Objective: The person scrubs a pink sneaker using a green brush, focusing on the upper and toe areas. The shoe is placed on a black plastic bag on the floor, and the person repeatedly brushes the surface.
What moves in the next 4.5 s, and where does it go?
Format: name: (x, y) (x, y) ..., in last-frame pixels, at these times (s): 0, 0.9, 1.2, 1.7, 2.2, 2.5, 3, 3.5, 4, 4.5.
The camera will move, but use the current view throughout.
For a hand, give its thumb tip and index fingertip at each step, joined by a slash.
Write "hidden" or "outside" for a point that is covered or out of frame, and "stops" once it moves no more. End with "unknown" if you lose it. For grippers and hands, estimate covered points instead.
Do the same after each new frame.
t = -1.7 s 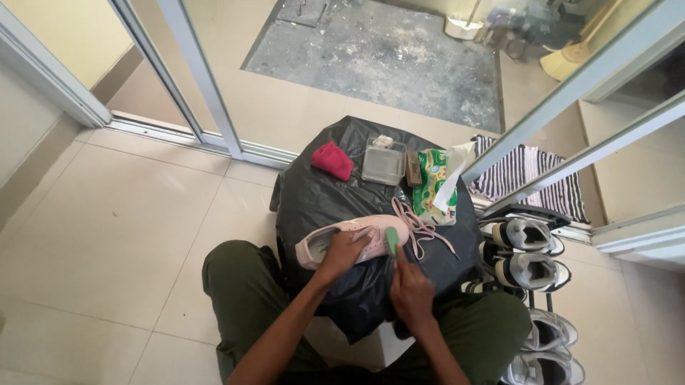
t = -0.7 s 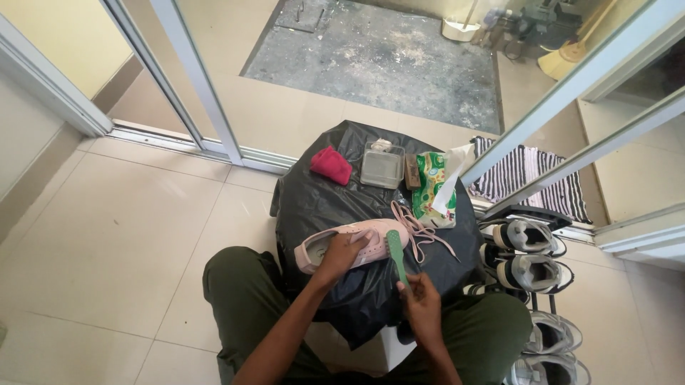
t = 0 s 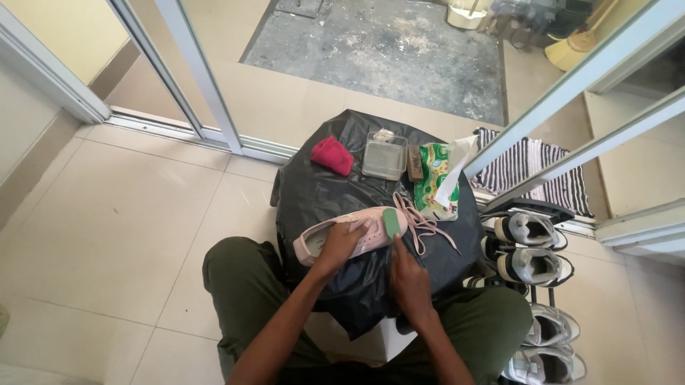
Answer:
green brush: (394, 232) (392, 222) (401, 242) (398, 247) (399, 249) (390, 220) (389, 219) (391, 220) stops
left hand: (372, 217)/(370, 226) (374, 221)/(372, 234) (371, 223)/(375, 226) (371, 224)/(374, 221) (372, 225)/(376, 224) (375, 224)/(374, 231) (378, 221)/(378, 232) (377, 217)/(375, 231) (383, 218)/(380, 232) (384, 221)/(379, 237)
right hand: (393, 257)/(395, 235) (395, 246)/(393, 226) (400, 267)/(400, 249) (398, 268)/(398, 253) (398, 272)/(401, 253) (392, 241)/(391, 223) (391, 239)/(390, 225) (390, 241)/(391, 223) stops

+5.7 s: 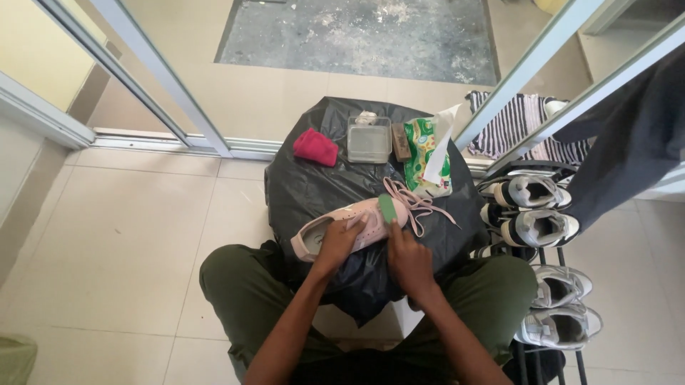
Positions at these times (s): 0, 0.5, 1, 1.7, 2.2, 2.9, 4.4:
green brush: (391, 217) (392, 217) (401, 218) (391, 229) (389, 231) (395, 204) (381, 241)
left hand: (372, 213)/(368, 233) (369, 210)/(368, 223) (369, 214)/(367, 228) (366, 211)/(365, 226) (362, 214)/(368, 215) (366, 210)/(366, 226) (361, 214)/(367, 219)
right hand: (392, 240)/(393, 222) (395, 238)/(396, 221) (401, 238)/(402, 223) (392, 253)/(393, 236) (388, 256)/(390, 236) (394, 224)/(397, 215) (379, 264)/(382, 245)

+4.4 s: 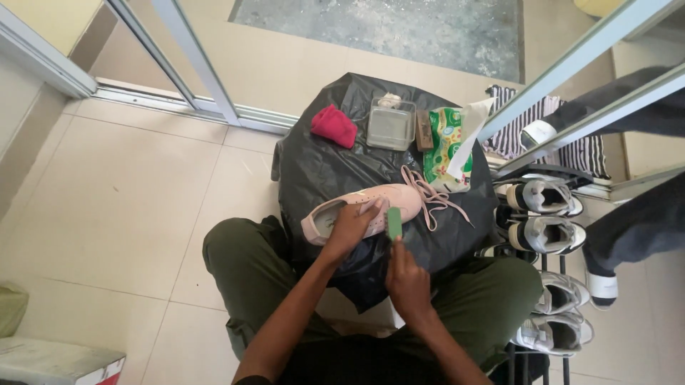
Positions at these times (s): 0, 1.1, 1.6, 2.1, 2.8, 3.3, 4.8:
green brush: (396, 232) (410, 207) (411, 207) (398, 219) (408, 212) (411, 203) (395, 214)
left hand: (381, 203)/(386, 208) (383, 198)/(382, 212) (383, 197)/(381, 214) (381, 198)/(380, 212) (384, 202)/(382, 211) (384, 196)/(385, 210) (366, 210)/(363, 207)
right hand: (391, 256)/(396, 236) (406, 226)/(410, 215) (405, 228)/(410, 213) (392, 241)/(397, 227) (403, 228)/(406, 223) (403, 222)/(408, 212) (394, 233)/(396, 224)

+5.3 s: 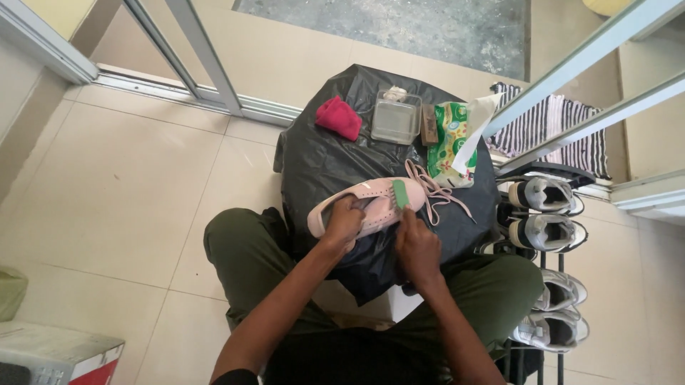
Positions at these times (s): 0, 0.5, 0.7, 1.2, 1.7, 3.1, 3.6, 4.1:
green brush: (404, 203) (399, 205) (389, 208) (390, 212) (418, 204) (371, 216) (376, 219) (384, 204)
left hand: (371, 212)/(373, 203) (372, 207)/(370, 197) (378, 203)/(374, 192) (378, 191)/(375, 194) (371, 201)/(367, 192) (357, 193)/(357, 194) (352, 177)/(367, 187) (357, 183)/(364, 190)
right hand: (402, 223)/(403, 212) (398, 225)/(397, 214) (391, 229)/(391, 216) (393, 230)/(389, 221) (419, 222)/(418, 212) (373, 241)/(371, 227) (379, 243)/(377, 225) (387, 225)/(386, 212)

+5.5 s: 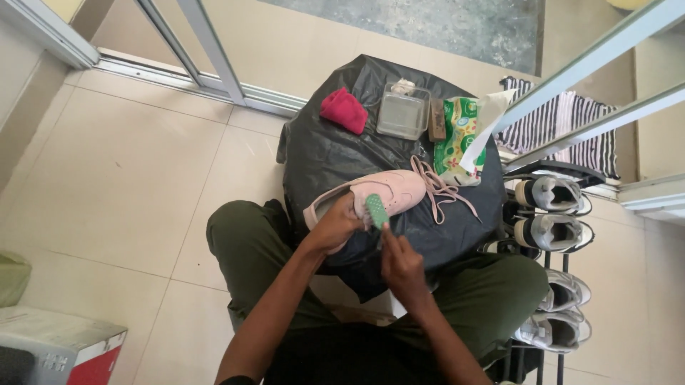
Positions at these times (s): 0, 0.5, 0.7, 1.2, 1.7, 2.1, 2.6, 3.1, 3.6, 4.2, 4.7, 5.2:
pink sneaker: (365, 200) (366, 200) (366, 198) (368, 203) (370, 204) (375, 210) (371, 220) (368, 223) (370, 225) stops
green brush: (381, 219) (412, 206) (379, 228) (409, 213) (386, 217) (437, 204) (441, 219) (420, 229) (393, 248) (387, 243) (388, 239) (423, 226)
left hand: (369, 231)/(376, 198) (369, 231)/(380, 194) (375, 232)/(381, 195) (373, 233)/(385, 198) (377, 234)/(387, 199) (370, 234)/(388, 206) (370, 232)/(378, 210) (366, 214)/(367, 197) (364, 211)/(362, 214) (377, 213)/(384, 195) (357, 217)/(388, 193) (386, 209)/(387, 203)
right hand: (384, 243)/(382, 229) (413, 228)/(412, 215) (384, 253)/(379, 236) (412, 235)/(407, 225) (388, 240)/(385, 227) (438, 225)/(437, 217) (442, 237)/(441, 231) (420, 243)/(421, 235) (400, 270)/(396, 255) (390, 261)/(392, 254) (387, 260)/(391, 261) (427, 247)/(427, 233)

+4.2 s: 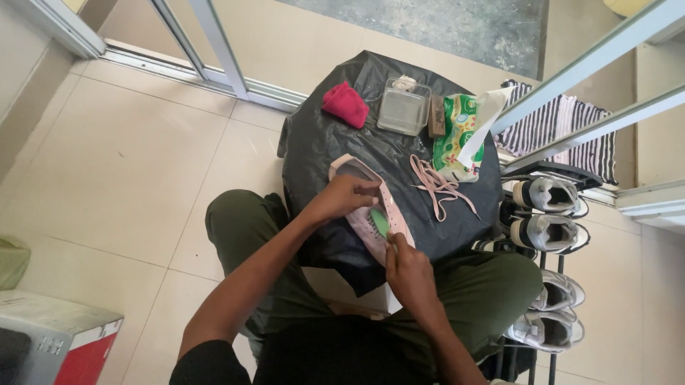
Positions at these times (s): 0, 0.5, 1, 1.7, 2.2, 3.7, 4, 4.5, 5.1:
green brush: (384, 230) (385, 227) (420, 215) (398, 237) (390, 229) (394, 235) (395, 233) (398, 227) (395, 235)
left hand: (376, 201)/(383, 184) (356, 204)/(387, 183) (385, 197)/(386, 192) (373, 197)/(383, 197) (374, 188)/(361, 188) (381, 189)/(381, 192) (379, 188)/(366, 184) (384, 190)/(378, 193) (383, 191)/(388, 192)
right hand: (387, 248)/(389, 242) (384, 247)/(388, 248) (424, 234)/(425, 222) (393, 260)/(398, 246) (390, 254)/(392, 235) (394, 259)/(397, 241) (394, 257)/(399, 239) (396, 252)/(401, 234) (395, 261)/(401, 242)

